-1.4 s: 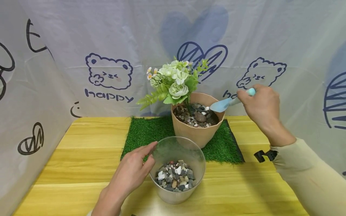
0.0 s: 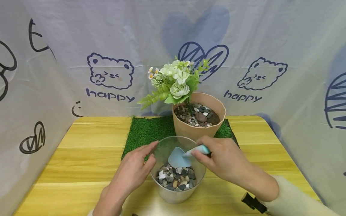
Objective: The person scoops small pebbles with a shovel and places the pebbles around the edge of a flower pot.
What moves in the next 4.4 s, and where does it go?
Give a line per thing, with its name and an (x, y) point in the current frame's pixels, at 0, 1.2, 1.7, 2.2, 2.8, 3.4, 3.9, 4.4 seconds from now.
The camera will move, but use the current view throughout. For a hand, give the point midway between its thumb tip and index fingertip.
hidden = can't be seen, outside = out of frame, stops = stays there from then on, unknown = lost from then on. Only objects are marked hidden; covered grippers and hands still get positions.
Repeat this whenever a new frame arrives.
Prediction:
light blue plastic shovel: (185, 155) (175, 165) (180, 168) (180, 172) (181, 174) (183, 168) (187, 162) (202, 139)
right hand: (192, 148) (180, 161) (184, 159) (185, 161) (191, 159) (197, 152) (204, 147) (221, 128)

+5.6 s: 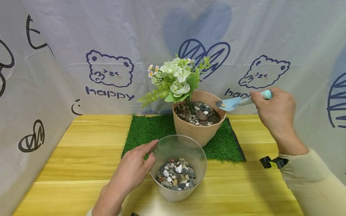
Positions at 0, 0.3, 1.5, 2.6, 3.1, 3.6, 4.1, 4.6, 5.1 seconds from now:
light blue plastic shovel: (240, 102) (240, 102) (194, 143) (176, 157) (177, 158) (179, 159) (180, 161) (185, 166) (189, 165)
right hand: (251, 98) (250, 98) (206, 132) (181, 158) (180, 157) (180, 154) (183, 153) (185, 156) (190, 154)

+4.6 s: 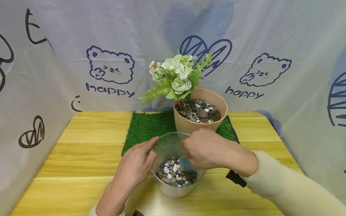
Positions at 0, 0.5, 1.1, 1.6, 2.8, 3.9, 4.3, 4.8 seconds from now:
light blue plastic shovel: (186, 163) (190, 162) (185, 166) (185, 167) (183, 160) (182, 162) (181, 165) (180, 168)

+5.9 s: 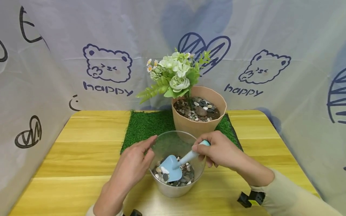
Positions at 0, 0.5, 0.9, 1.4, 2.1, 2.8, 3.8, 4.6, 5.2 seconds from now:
light blue plastic shovel: (179, 164) (182, 162) (184, 162) (187, 159) (189, 159) (228, 114) (242, 101) (216, 116) (180, 151)
right hand: (192, 147) (199, 145) (201, 146) (204, 145) (206, 144) (248, 108) (254, 98) (234, 111) (186, 146)

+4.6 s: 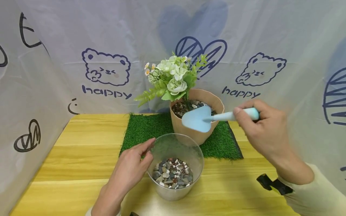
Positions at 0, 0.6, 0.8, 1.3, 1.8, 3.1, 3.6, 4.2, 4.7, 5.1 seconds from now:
light blue plastic shovel: (213, 118) (178, 153) (175, 155) (173, 159) (178, 160) (177, 166) (175, 166) (175, 169) (178, 168) (181, 165)
right hand: (230, 113) (184, 148) (180, 151) (179, 153) (184, 153) (182, 154) (181, 154) (182, 156) (190, 153) (194, 150)

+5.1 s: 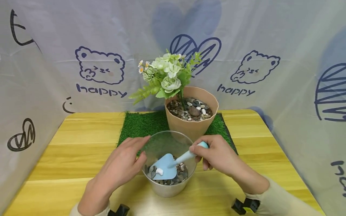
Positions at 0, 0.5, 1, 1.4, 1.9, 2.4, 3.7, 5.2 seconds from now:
light blue plastic shovel: (175, 163) (177, 160) (196, 142) (230, 105) (236, 99) (233, 98) (171, 149) (174, 161)
right hand: (189, 148) (196, 145) (216, 129) (246, 99) (249, 93) (246, 92) (180, 148) (178, 153)

